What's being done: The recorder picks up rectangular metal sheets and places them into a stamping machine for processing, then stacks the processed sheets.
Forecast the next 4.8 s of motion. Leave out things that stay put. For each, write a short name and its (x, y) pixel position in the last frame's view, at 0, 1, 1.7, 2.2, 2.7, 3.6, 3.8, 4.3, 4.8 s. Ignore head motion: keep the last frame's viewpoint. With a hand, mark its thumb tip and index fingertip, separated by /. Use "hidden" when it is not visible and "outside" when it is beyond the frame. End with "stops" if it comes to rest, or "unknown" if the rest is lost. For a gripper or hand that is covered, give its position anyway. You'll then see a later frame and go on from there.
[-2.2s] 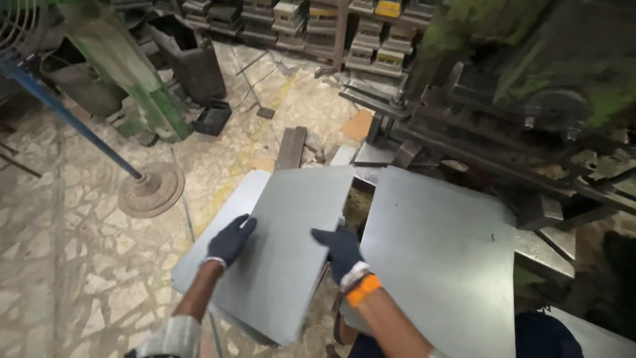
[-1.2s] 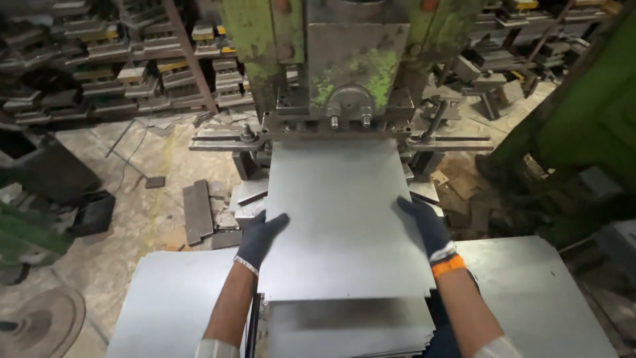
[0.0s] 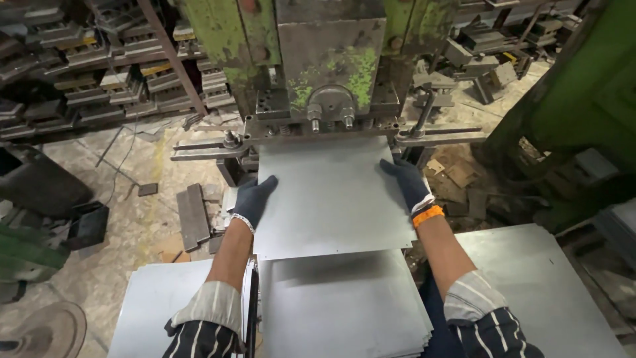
rectangular metal sheet: (330, 191) (331, 192) (324, 272) (320, 281) stops
rectangular metal sheet: (164, 313) (164, 313) (164, 313) (164, 313) (164, 313) outside outside (218, 314) (336, 229)
left hand: (279, 180)/(271, 180) (284, 173)/(269, 176) (260, 273)/(246, 254) (274, 269)/(246, 256) (244, 269)/(238, 261) (182, 357)/(150, 354) (172, 351)/(142, 350) (163, 346)/(168, 339) (283, 241)/(276, 232)
right hand: (379, 163)/(386, 158) (378, 164)/(384, 159) (374, 235)/(383, 229) (365, 241)/(386, 241) (296, 260)/(303, 239) (225, 348)/(224, 344) (208, 337)/(217, 340) (286, 265)/(293, 253) (389, 210)/(398, 195)

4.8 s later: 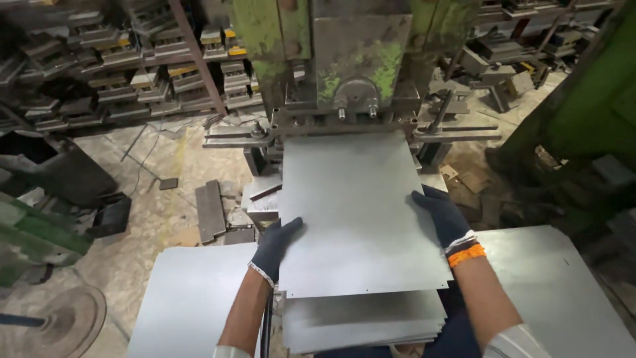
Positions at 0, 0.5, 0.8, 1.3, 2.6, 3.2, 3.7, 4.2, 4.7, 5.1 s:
rectangular metal sheet: (356, 209) (355, 179) (356, 177) (357, 173) (346, 181) (349, 262) (349, 256) (354, 276) stops
rectangular metal sheet: (189, 303) (189, 303) (189, 303) (189, 303) (189, 303) (189, 303) (189, 303) (189, 303) (191, 323) (192, 326)
left hand: (304, 221)/(296, 216) (299, 177)/(293, 178) (301, 174)/(294, 178) (301, 170)/(295, 179) (299, 166)/(291, 172) (291, 279)/(278, 251) (309, 241)/(280, 230) (225, 231)/(215, 229) (203, 303)/(179, 297) (209, 299)/(183, 294)
right hand: (406, 193)/(414, 181) (395, 158)/(404, 157) (396, 155)/(405, 153) (398, 154)/(402, 150) (386, 150)/(393, 151) (399, 231)/(404, 216) (379, 222)/(404, 207) (254, 259)/(258, 245) (251, 297)/(260, 294) (236, 312)/(249, 305)

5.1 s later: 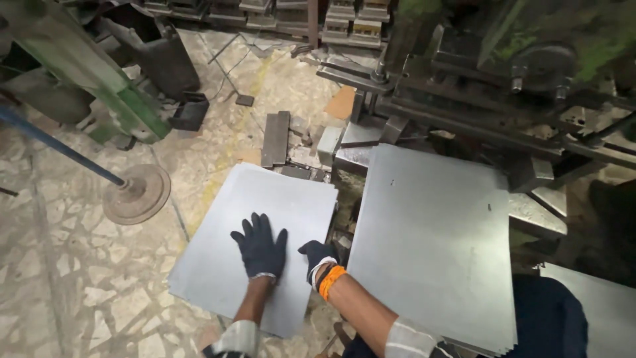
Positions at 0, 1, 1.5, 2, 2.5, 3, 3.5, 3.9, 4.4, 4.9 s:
rectangular metal sheet: (260, 247) (475, 198) (481, 169) (470, 161) (464, 165) (461, 165) (457, 163) (460, 190) (437, 243) (437, 243)
rectangular metal sheet: hidden (278, 216) (278, 216) (278, 216) (278, 216) (278, 216) (278, 216) (278, 216) (278, 216) (267, 244)
left hand: (285, 229)/(262, 215) (417, 185)/(400, 176) (429, 137)/(415, 131) (429, 127)/(413, 125) (429, 124)/(411, 124) (427, 125)/(407, 124) (429, 122)/(406, 121) (428, 168)/(403, 155) (337, 184)/(326, 174) (240, 167)/(227, 151)
right hand: (299, 249)/(310, 246) (549, 209)/(558, 199) (552, 155)/(560, 152) (550, 149)/(554, 148) (545, 151)/(548, 150) (543, 150)/(548, 150) (544, 147)/(547, 147) (542, 188)/(551, 186) (504, 207)/(508, 216) (318, 218)/(333, 215)

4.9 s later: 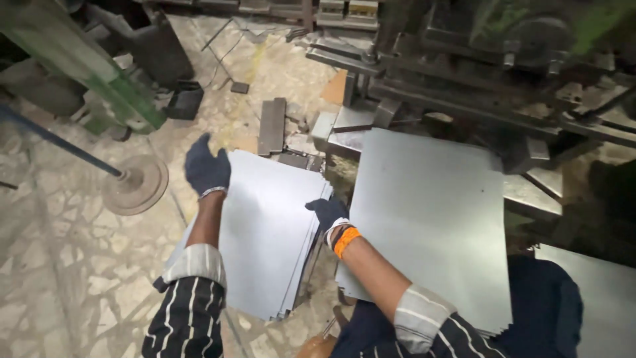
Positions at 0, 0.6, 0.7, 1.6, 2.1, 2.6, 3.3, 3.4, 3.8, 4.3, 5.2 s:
rectangular metal sheet: (256, 231) (250, 226) (251, 230) (264, 210) (434, 186) (478, 170) (468, 136) stops
left hand: (223, 153)/(209, 137) (273, 225)/(251, 210) (250, 212)/(229, 199) (233, 198)/(208, 193) (369, 171)/(356, 172) (415, 155)/(387, 144) (409, 111)/(396, 108) (406, 109)/(394, 108) (407, 107)/(395, 107) (406, 108)/(393, 110) (417, 101)/(396, 106)
right hand: (308, 203)/(324, 200) (291, 234)/(305, 236) (294, 228)/(308, 235) (300, 176)/(316, 183) (496, 200)/(515, 181) (535, 169)/(546, 158) (526, 132)/(535, 129) (528, 130)/(534, 127) (524, 129)/(531, 126) stops

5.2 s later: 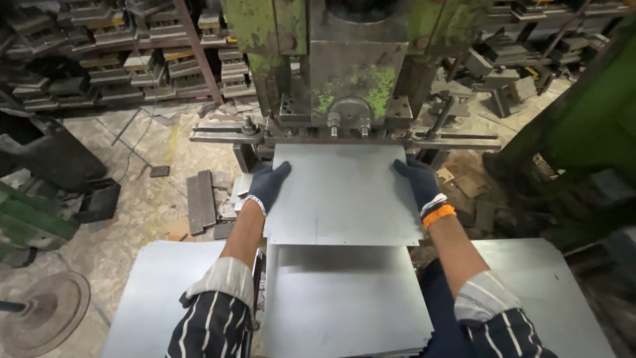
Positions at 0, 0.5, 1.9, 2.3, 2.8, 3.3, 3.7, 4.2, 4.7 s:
rectangular metal sheet: (342, 189) (345, 231) (431, 306) (557, 331) (534, 327) (530, 327) (515, 326) (513, 311) (513, 311)
stack of metal sheets: hidden hidden (431, 306) (557, 331) (534, 327) (530, 327) (515, 326) (513, 311) (513, 311)
left hand: (294, 165)/(283, 170) (293, 223)/(275, 201) (363, 275)/(349, 247) (502, 292)/(487, 287) (511, 322)/(461, 293) (456, 292)/(475, 296) (485, 316)/(439, 298) (449, 279)/(443, 272) (254, 217)/(260, 211)
right hand: (390, 164)/(399, 159) (393, 218)/(410, 199) (494, 287)/(483, 284) outside (581, 308)/(610, 316) (570, 309)/(597, 312) (566, 308)/(598, 313) (528, 282)/(545, 274) (314, 250)/(315, 243)

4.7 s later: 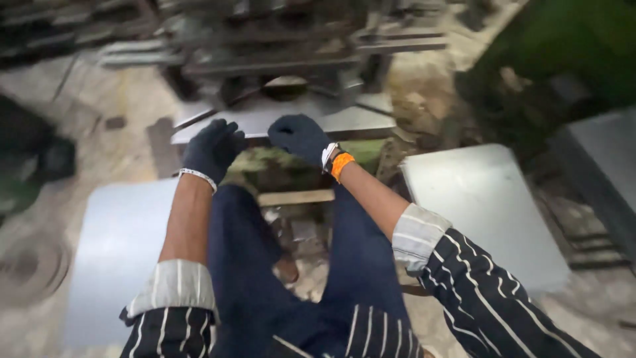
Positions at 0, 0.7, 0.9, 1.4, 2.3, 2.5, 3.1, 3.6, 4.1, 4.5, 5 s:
rectangular metal sheet: (124, 254) (124, 254) (124, 254) (149, 263) (148, 272) (145, 275) (118, 245) (269, 165) (294, 129) (294, 102) (297, 101)
left hand: (216, 124)/(223, 120) (46, 211)/(38, 211) (111, 240)/(81, 238) (170, 253)/(149, 248) (219, 231)/(192, 220) (205, 231)/(184, 217) (103, 251)/(99, 250) (239, 178)/(228, 163) (255, 136)/(240, 134) (247, 101)/(241, 105) (249, 98)/(243, 104)
right hand: (268, 137)/(270, 134) (226, 230)/(228, 235) (227, 219)/(231, 225) (224, 241)/(237, 231) (251, 233)/(250, 230) (227, 226)/(235, 222) (198, 164)/(218, 154) (353, 163)/(368, 151) (364, 122)/(375, 114) (353, 84)/(360, 78) (358, 84)/(365, 78)

